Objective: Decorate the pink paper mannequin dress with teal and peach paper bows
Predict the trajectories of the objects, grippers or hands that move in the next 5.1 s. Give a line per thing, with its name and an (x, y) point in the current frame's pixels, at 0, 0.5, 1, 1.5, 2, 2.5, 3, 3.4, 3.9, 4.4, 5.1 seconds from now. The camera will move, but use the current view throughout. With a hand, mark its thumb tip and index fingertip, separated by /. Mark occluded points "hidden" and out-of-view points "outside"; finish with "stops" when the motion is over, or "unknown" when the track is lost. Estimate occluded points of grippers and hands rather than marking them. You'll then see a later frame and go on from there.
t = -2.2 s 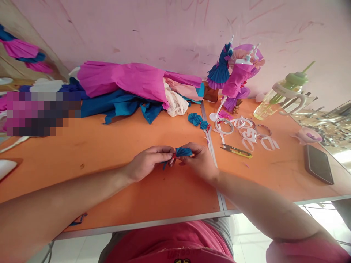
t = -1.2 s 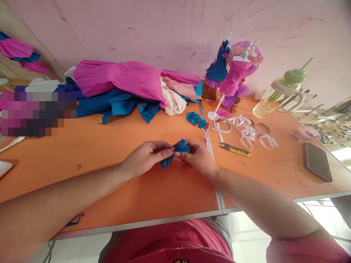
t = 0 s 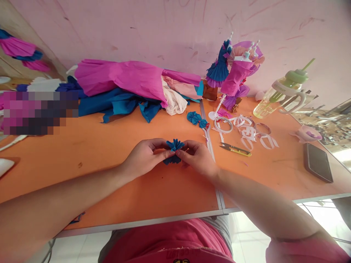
red ribbon strip: hidden (175, 151) (175, 148) (177, 155) (177, 152) (177, 152) (176, 152) (176, 152) (176, 152) (175, 148) (183, 160)
right hand: (175, 151)/(177, 151) (176, 150)/(178, 152) (174, 149)/(176, 150) (177, 158)/(178, 155) (177, 151)/(177, 152) stops

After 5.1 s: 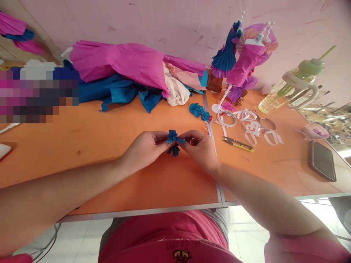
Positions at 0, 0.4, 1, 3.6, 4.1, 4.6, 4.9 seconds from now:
teal pleated paper bow: (174, 142) (173, 141) (175, 163) (175, 178) (171, 178) (176, 166) (173, 143)
red ribbon strip: (185, 152) (190, 160) (183, 159) hidden (175, 165) (188, 165) (179, 161)
left hand: (176, 142)/(177, 141) (176, 141)/(177, 139) (169, 153)/(175, 154) (163, 181)/(164, 189) (150, 173)/(170, 179) (163, 159)/(170, 164) (173, 144)/(170, 141)
right hand: (178, 141)/(178, 139) (180, 139)/(182, 137) (230, 133)/(225, 131) (177, 184)/(184, 163) (174, 182)/(178, 167) (187, 152)/(184, 142) (177, 159)/(179, 139)

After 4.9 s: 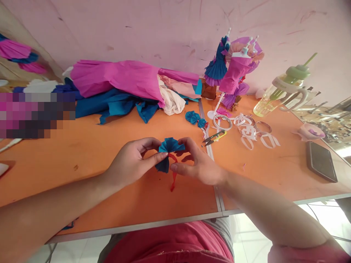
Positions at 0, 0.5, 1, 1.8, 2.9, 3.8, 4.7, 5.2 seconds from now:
teal pleated paper bow: (168, 153) (170, 153) (173, 157) (175, 153) (172, 151) (166, 153) (168, 151) (175, 154)
red ribbon strip: (174, 171) (178, 171) (177, 164) (181, 170) (183, 167) (188, 169) (200, 136) (212, 139)
left hand: (168, 154)/(166, 151) (170, 153)/(171, 153) (172, 154)/(176, 154) (172, 154)/(173, 151) unknown
right hand: (172, 169)/(174, 149) (175, 156)/(179, 154) (173, 159)/(171, 155) (172, 153)/(178, 153) (173, 153)/(179, 150) (174, 156)/(178, 155) (192, 139)/(192, 135) (179, 148)/(180, 151)

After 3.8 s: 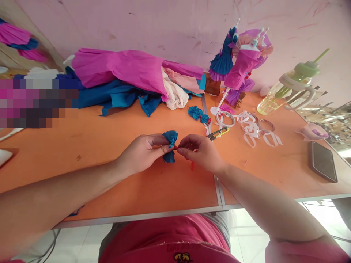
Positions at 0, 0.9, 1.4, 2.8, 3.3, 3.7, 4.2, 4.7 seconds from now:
teal pleated paper bow: (170, 146) (171, 145) (179, 148) (176, 160) (178, 160) (179, 160) (180, 154) (180, 147)
red ribbon strip: (191, 164) (205, 131) (217, 134) stops
left hand: (176, 147)/(175, 151) (175, 147)/(174, 144) (178, 155)/(179, 145) (174, 161)/(175, 159) (175, 161)/(175, 160) (175, 161)/(177, 158) (177, 155)/(174, 153) (177, 155)/(175, 146)
right hand: (178, 150)/(181, 149) (197, 134)/(196, 129) (183, 142)/(183, 145) (182, 159)/(182, 155) (184, 161)/(184, 163) (186, 158)/(184, 156) (183, 155)/(180, 157) (189, 154)/(176, 149)

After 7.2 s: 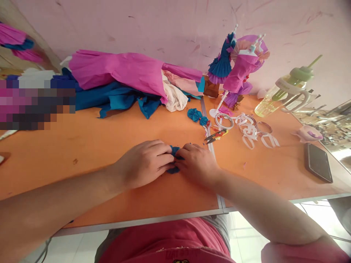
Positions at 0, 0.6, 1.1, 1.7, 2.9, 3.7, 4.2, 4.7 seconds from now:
teal pleated paper bow: (174, 159) (173, 162) (172, 163) (173, 163) (179, 149) (173, 146) (174, 161) (172, 154)
left hand: (170, 161)/(171, 162) (172, 162)/(171, 160) (169, 159)/(170, 161) (169, 163)/(171, 162) (178, 153)/(179, 147) (175, 148)/(168, 132) (180, 164)/(178, 138) (177, 157)/(173, 134)
right hand: (177, 161)/(180, 158) (180, 161)/(180, 162) (177, 162)/(177, 159) (179, 162)/(178, 162) (179, 156)/(182, 156) (178, 156)/(174, 150) (178, 157)/(178, 155) (177, 153)/(181, 152)

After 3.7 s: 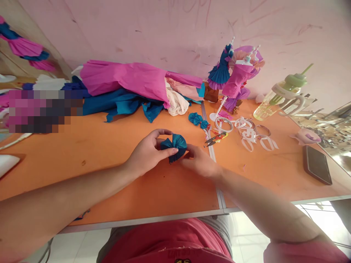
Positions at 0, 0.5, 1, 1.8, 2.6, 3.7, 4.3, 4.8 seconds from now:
teal pleated paper bow: (175, 148) (176, 162) (175, 156) (176, 154) (174, 153) (174, 160) stops
left hand: (177, 149)/(170, 135) (182, 164)/(180, 140) (179, 158)/(175, 137) (179, 155)/(174, 152) (176, 155)/(175, 136) (171, 165)/(172, 164) (167, 163)/(168, 162) (168, 164)/(168, 165)
right hand: (180, 157)/(176, 152) (180, 158)/(180, 157) (179, 154)/(183, 153) (181, 154)/(184, 139) (181, 155)/(181, 141) (180, 169)/(179, 167) (180, 165)/(176, 164) (180, 168)/(178, 171)

